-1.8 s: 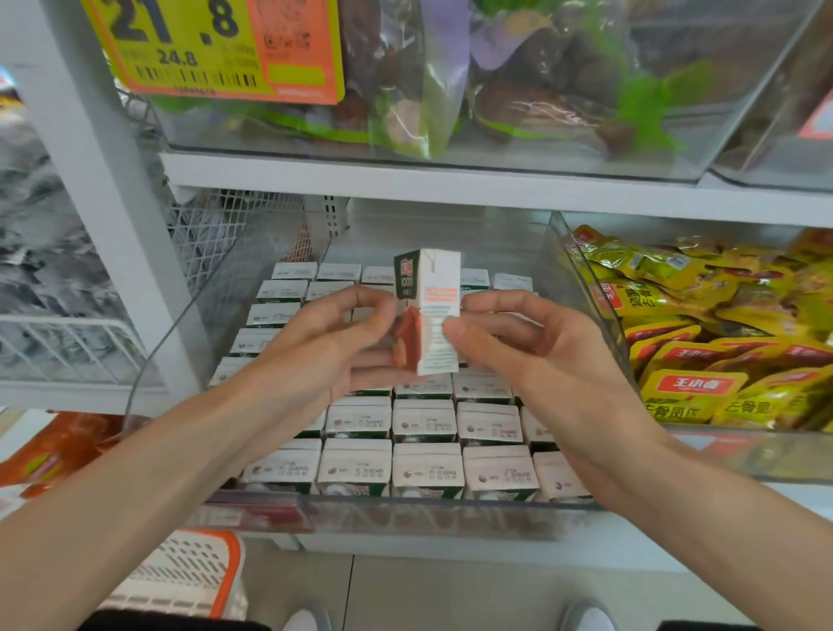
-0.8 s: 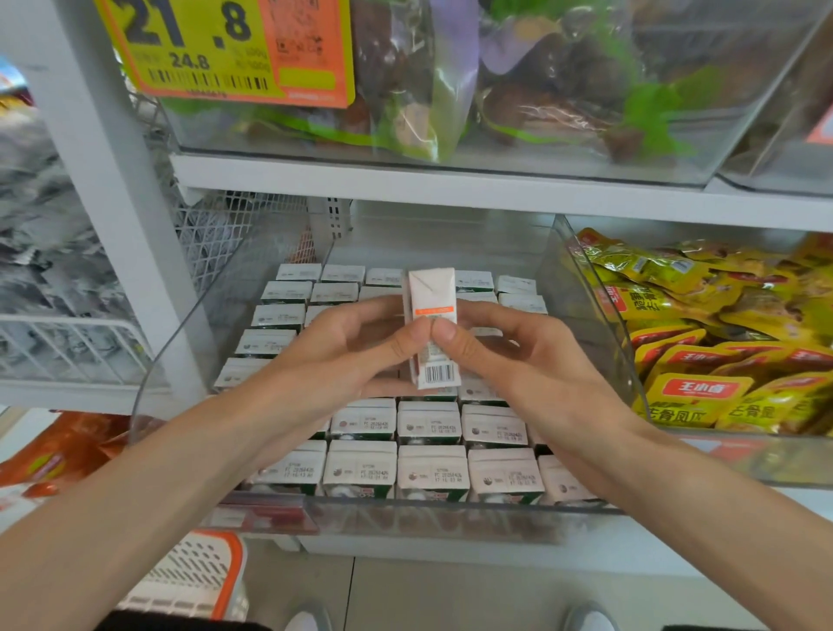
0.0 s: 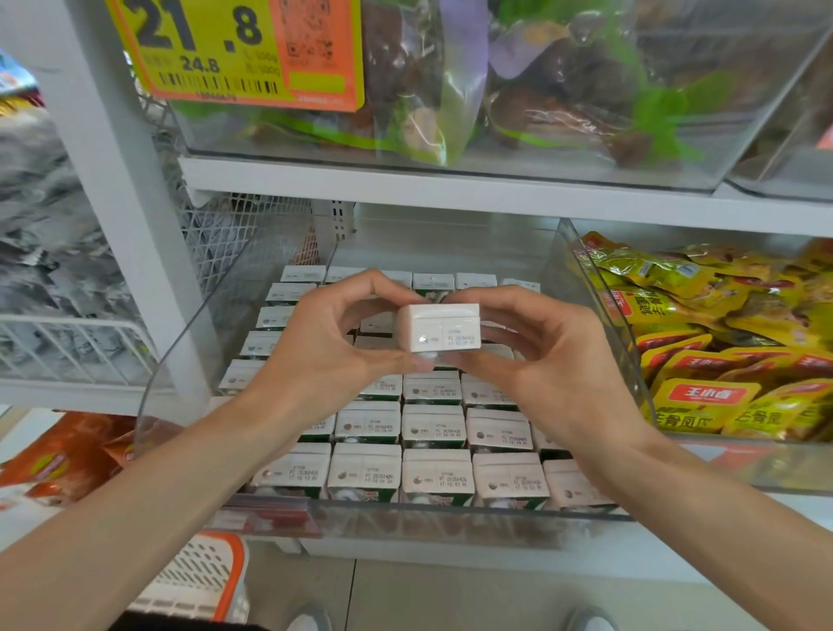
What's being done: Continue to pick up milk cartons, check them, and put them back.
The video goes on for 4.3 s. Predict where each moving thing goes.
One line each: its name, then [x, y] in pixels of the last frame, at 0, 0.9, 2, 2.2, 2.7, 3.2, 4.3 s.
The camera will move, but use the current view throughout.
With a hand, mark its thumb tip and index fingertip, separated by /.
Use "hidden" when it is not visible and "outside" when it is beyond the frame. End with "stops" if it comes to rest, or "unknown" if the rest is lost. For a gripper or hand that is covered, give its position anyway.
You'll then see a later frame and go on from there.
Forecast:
small green and white apple juice carton: [439, 330] [459, 332] [426, 318] [419, 315] [431, 304] [431, 315] [445, 313]
left hand: [434, 373]/[422, 315] [423, 313]/[452, 271] [431, 321]/[433, 312] [431, 349]/[412, 302] [440, 338]/[420, 289] [451, 341]/[423, 260] [432, 342]/[427, 289]
right hand: [449, 356]/[451, 304] [479, 306]/[450, 324] [460, 306]/[420, 328] [454, 311]/[428, 301] [449, 336]/[440, 290] [434, 381]/[431, 309] [449, 330]/[453, 288]

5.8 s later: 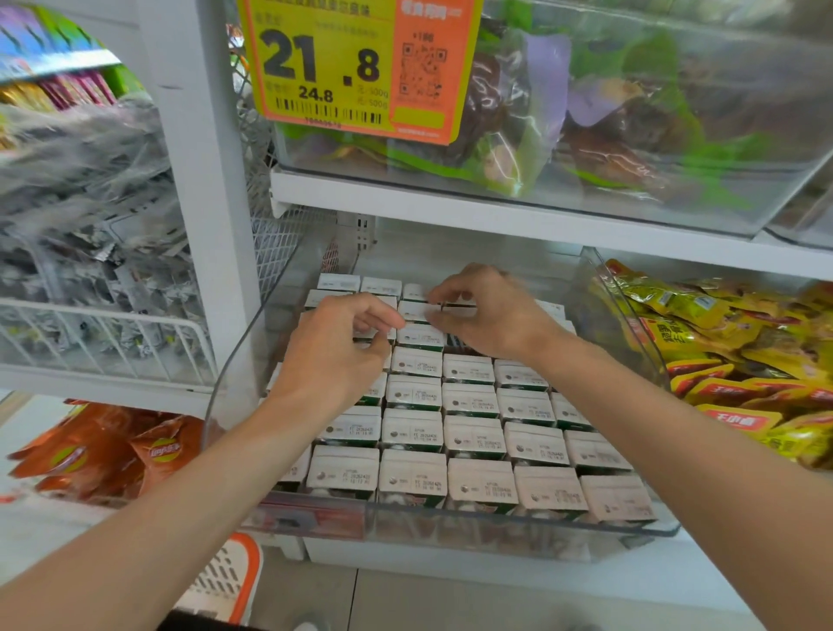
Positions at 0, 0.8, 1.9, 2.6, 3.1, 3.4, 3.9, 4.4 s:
small green and white apple juice carton: [418, 311] [446, 289] [499, 359] [492, 343] [486, 351] [487, 349] [484, 347] [479, 338]
left hand: [378, 336]/[406, 324] [419, 312]/[402, 259] [507, 367]/[508, 342] [470, 352]/[469, 323] [482, 357]/[494, 333] [476, 347]/[470, 329] [484, 379]/[471, 318] [468, 369]/[466, 317]
right hand: [431, 308]/[429, 294] [464, 294]/[464, 268] [517, 333]/[491, 335] [522, 335]/[508, 328] [506, 348]/[501, 338] [513, 345]/[504, 330] [498, 363]/[499, 334] [504, 366]/[495, 305]

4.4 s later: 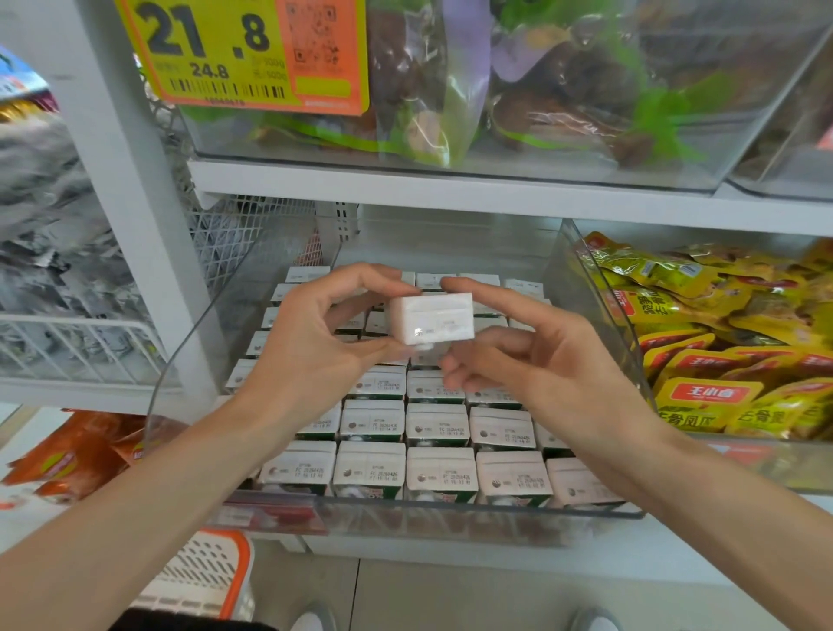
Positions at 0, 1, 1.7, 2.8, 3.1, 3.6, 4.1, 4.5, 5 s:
small green and white apple juice carton: [431, 321] [434, 328] [437, 315] [437, 306] [452, 316] [442, 321] [430, 324] [418, 284] [389, 283]
left hand: [421, 354]/[415, 300] [408, 305]/[414, 294] [402, 303]/[409, 256] [432, 336]/[434, 281] [403, 271]/[443, 281] [437, 353]/[431, 293] [420, 339]/[424, 291] [351, 333]/[350, 295] [340, 333]/[344, 309]
right hand: [461, 349]/[447, 285] [479, 293]/[448, 286] [470, 322]/[442, 322] [458, 350]/[466, 295] [467, 343]/[461, 282] [459, 347]/[464, 277] [435, 356]/[437, 281] [428, 295]/[426, 251] [393, 293]/[384, 266]

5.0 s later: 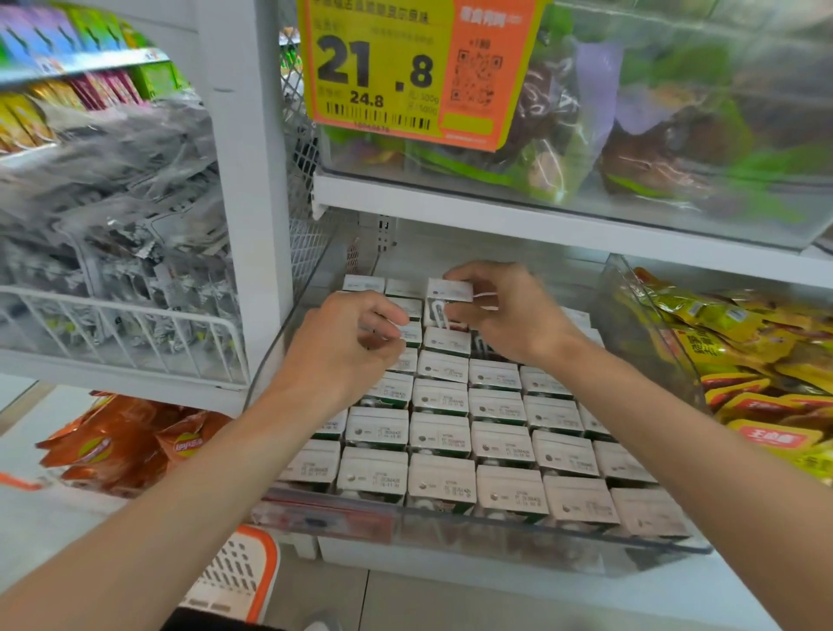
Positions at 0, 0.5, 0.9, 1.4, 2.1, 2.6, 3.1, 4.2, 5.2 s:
small green and white apple juice carton: [448, 301] [439, 309] [445, 312] [453, 318] stops
small green and white apple juice carton: [406, 307] [406, 307] [400, 306] [418, 279] [516, 358] [532, 381] [531, 398] [516, 366] [522, 365]
left hand: [402, 346]/[410, 323] [402, 344]/[401, 328] [402, 345]/[402, 331] [406, 346]/[407, 327] [495, 354]/[493, 342] [477, 373]/[507, 358] [491, 401]/[510, 391] [476, 372]/[489, 352] [486, 368]/[489, 333]
right hand: [450, 310]/[443, 284] [410, 305]/[405, 294] [404, 318]/[403, 294] [427, 281]/[423, 263] [544, 363]/[538, 343] [561, 382]/[554, 372] [557, 402]/[542, 404] [540, 386]/[521, 374] [536, 397]/[525, 377]

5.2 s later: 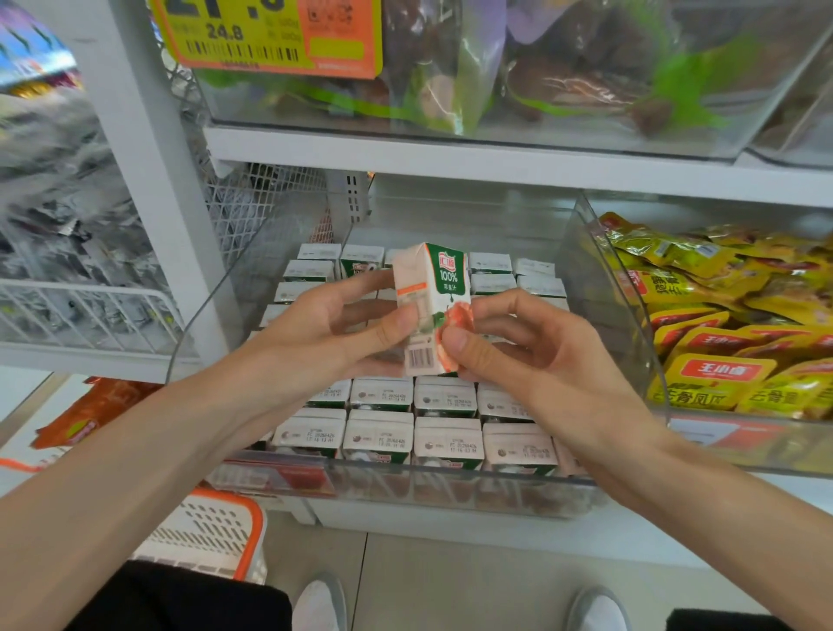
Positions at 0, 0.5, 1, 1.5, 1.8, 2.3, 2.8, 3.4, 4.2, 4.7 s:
small green and white apple juice carton: [432, 308] [438, 313] [436, 325] [455, 319] [451, 305] [446, 300] [440, 314] [433, 306] [434, 311] [424, 313]
left hand: [411, 318]/[425, 285] [417, 321]/[423, 298] [424, 354]/[424, 298] [423, 359]/[442, 278] [410, 286]/[434, 255] [420, 333]/[426, 283] [413, 340]/[410, 280] [410, 298]/[399, 249] [414, 336]/[412, 265] [409, 340]/[418, 265]
right hand: [456, 341]/[457, 325] [456, 349]/[453, 318] [446, 353]/[451, 283] [486, 283]/[452, 289] [476, 299]/[480, 246] [459, 349]/[466, 302] [492, 279]/[455, 277] [457, 320]/[472, 252] [447, 351]/[448, 304] [422, 358]/[444, 303]

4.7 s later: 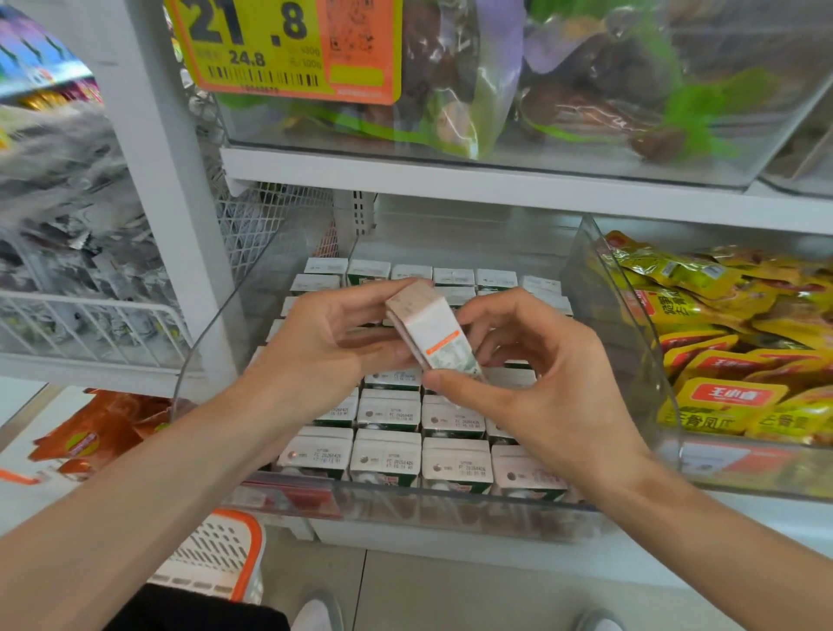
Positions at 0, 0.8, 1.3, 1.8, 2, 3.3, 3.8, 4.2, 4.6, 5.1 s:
small green and white apple juice carton: [433, 333] [410, 326] [368, 250] [354, 265] [359, 281] stops
small green and white apple juice carton: [315, 284] [315, 284] [315, 284] [315, 284] [315, 284] [320, 250] [427, 336] [455, 330] [455, 324] [440, 316]
left hand: [417, 359]/[428, 284] [409, 367]/[402, 303] [346, 389]/[345, 361] [347, 381]/[348, 351] [346, 381]/[349, 352] [334, 343]/[323, 314] [405, 304]/[428, 301] [419, 314]/[445, 305] [425, 324]/[452, 311] [424, 323]/[454, 316]
right hand: [431, 379]/[454, 323] [423, 350]/[423, 280] [379, 251]/[376, 210] [364, 270]/[361, 243] [373, 292]/[365, 270] [335, 251]/[344, 227] [470, 298]/[470, 276] [491, 326]/[488, 330] [504, 321]/[478, 318] [475, 341]/[468, 310]

